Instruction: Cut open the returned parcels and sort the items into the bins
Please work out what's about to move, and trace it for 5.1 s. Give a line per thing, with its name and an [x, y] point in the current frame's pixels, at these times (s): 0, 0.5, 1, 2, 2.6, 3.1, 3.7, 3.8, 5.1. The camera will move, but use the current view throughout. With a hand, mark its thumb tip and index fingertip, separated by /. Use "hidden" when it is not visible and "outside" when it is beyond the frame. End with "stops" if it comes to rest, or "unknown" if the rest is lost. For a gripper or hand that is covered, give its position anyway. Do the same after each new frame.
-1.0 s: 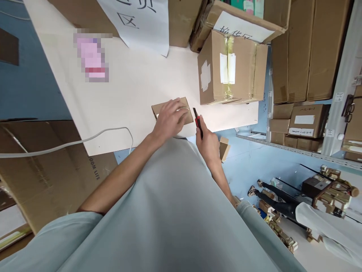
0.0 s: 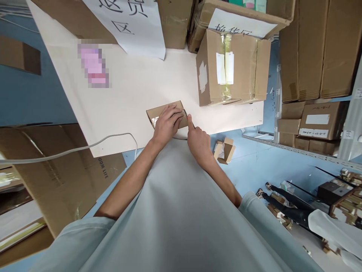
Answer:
small cardboard parcel box: [167, 116] [168, 118] [167, 117] [153, 124] [160, 123] [162, 119] [163, 120] [164, 120] [158, 124]
red and black utility knife: [187, 118] [190, 126] [187, 119] [188, 113] [189, 119] [156, 127] [151, 125] [154, 123] [187, 122]
left hand: [182, 117]/[186, 118] [182, 118]/[185, 118] [182, 118]/[185, 118] [151, 130]/[152, 123] [140, 129]/[136, 120] [148, 128]/[146, 119] [149, 128]/[147, 119] [148, 128]/[146, 119] [134, 131]/[127, 123]
right hand: [193, 134]/[188, 113] [197, 144]/[191, 125] [191, 131]/[189, 114] [187, 118]/[186, 118] [186, 121]/[187, 121] [158, 130]/[156, 122] [160, 125]/[153, 120] [164, 123]/[156, 120] [186, 123]/[183, 124]

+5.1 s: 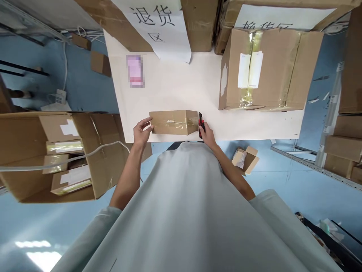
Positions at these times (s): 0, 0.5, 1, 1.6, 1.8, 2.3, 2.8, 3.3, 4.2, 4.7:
red and black utility knife: [201, 125] [191, 122] [168, 135] [156, 138] [154, 138] [158, 148] [189, 140] [188, 126] [206, 149] [189, 129]
left hand: [153, 126]/[150, 119] [172, 128]/[173, 125] [166, 114]/[166, 110] [165, 116]/[167, 112] [167, 116]/[169, 113] [167, 116]/[168, 113] [183, 123]/[187, 119] [188, 122]/[195, 117] stops
right hand: [200, 125]/[198, 125] [195, 124]/[193, 119] [178, 138]/[179, 126] [168, 140]/[173, 127] [166, 140]/[172, 127] [170, 152]/[174, 139] [197, 142]/[206, 128] [195, 132]/[198, 116] [212, 153]/[218, 144] [196, 135]/[198, 120]

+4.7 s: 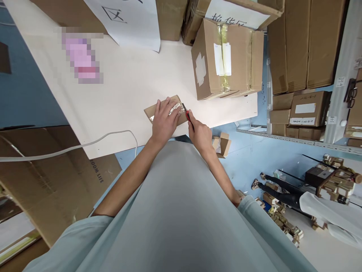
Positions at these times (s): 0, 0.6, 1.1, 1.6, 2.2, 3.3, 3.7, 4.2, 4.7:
small cardboard parcel box: [166, 113] [166, 112] [165, 112] [168, 114] [165, 115] [158, 112] [166, 115] [167, 117] [164, 115]
red and black utility knife: [188, 116] [186, 112] [185, 108] [192, 115] [211, 110] [188, 103] [188, 103] [188, 103] hidden
left hand: [181, 114]/[183, 108] [180, 114]/[182, 108] [180, 114]/[183, 107] [181, 117]/[184, 113] [174, 118]/[175, 112] [150, 124]/[133, 114] [158, 131]/[157, 120] [153, 126]/[157, 127] [161, 123]/[133, 100]
right hand: [191, 123]/[188, 109] [192, 125]/[189, 108] [189, 127]/[184, 106] [196, 137]/[189, 116] [206, 121]/[205, 109] [184, 114]/[181, 108] [186, 118]/[178, 110] [177, 126]/[182, 123] [181, 104]/[176, 102]

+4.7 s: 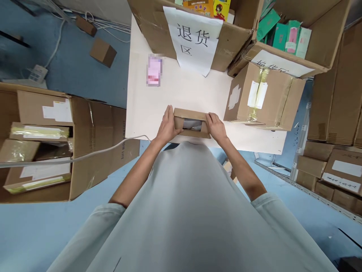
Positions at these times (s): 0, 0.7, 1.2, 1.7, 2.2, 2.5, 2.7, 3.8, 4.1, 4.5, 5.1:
small cardboard parcel box: [191, 124] [192, 119] [189, 121] [190, 124] [189, 124] [188, 124] [188, 125] [193, 128] [193, 128] [192, 118] [192, 105]
small green book: hidden hidden hidden [203, 128] [201, 126] [201, 126] [202, 126] [152, 116] stops
white foam wrapping: [192, 125] [192, 125] [192, 125] [198, 122] [197, 124] [197, 124] [199, 125] [148, 125] [143, 119] [143, 119] [146, 120]
left hand: [187, 129]/[174, 106] [184, 124]/[175, 104] [169, 125]/[175, 122] [190, 128]/[190, 119] [197, 124]/[189, 118] [194, 125]/[191, 122] [193, 127]/[192, 125] [149, 121]/[145, 123] [165, 123]/[152, 116] [174, 113]/[172, 119] [158, 98]/[155, 98]
right hand: [208, 120]/[205, 116] [209, 107]/[206, 106] [202, 132]/[203, 121] [205, 137]/[207, 115] [204, 136]/[206, 114] [204, 137]/[206, 115] [204, 138]/[208, 115] [161, 127]/[163, 114] [212, 127]/[221, 124] unknown

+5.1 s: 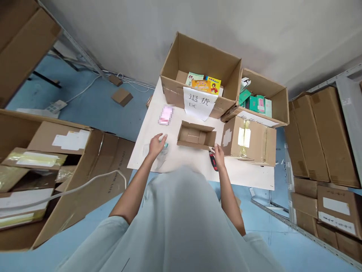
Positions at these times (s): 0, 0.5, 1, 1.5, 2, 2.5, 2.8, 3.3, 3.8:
small green book: [163, 150] [163, 150] [163, 150] [163, 150] [163, 150] [163, 150] [162, 149] [160, 147] [166, 138]
white foam wrapping: [155, 153] [157, 155] [156, 156] [179, 146] [196, 130] [191, 135] stops
left hand: [169, 136]/[166, 135] [161, 158]/[157, 151] [155, 155]/[162, 153] [179, 141]/[178, 135] [193, 134]/[194, 128] [175, 134]/[176, 129] [166, 153]/[161, 148] [167, 156]/[158, 145] [165, 141]/[163, 141]

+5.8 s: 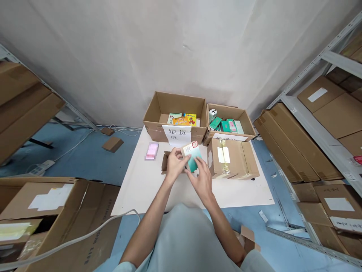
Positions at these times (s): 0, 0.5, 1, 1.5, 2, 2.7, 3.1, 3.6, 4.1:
small green book: [192, 156] [191, 153] [190, 153] [190, 151] [190, 147] [191, 151] [182, 168] [186, 104] [189, 116]
left hand: [192, 155]/[183, 152] [187, 152]/[180, 145] [186, 156]/[183, 146] [179, 150]/[176, 148] [182, 144]/[181, 146] [185, 145]/[183, 151] [180, 163]/[178, 159] [168, 114]/[165, 107] [160, 157]/[163, 160]
right hand: [189, 168]/[193, 158] [195, 157]/[195, 153] [195, 155]/[194, 151] [197, 153]/[195, 145] [199, 148]/[199, 148] [197, 143]/[195, 148] [186, 166]/[187, 165] [190, 124]/[191, 121] unknown

